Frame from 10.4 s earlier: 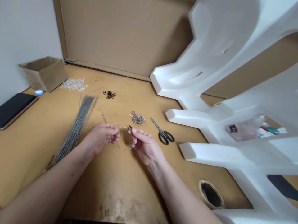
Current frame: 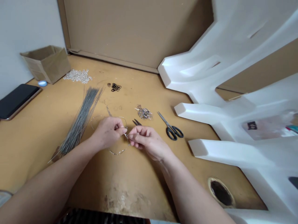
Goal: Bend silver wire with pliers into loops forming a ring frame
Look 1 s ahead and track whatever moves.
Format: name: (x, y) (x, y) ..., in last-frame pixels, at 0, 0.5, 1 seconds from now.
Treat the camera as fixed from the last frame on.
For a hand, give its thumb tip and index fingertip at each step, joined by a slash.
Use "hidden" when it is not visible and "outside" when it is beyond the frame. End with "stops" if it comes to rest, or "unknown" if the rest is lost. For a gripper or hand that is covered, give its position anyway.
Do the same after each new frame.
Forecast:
right hand: (129, 136)/(130, 138) (133, 141)/(133, 143) (132, 141)/(134, 144)

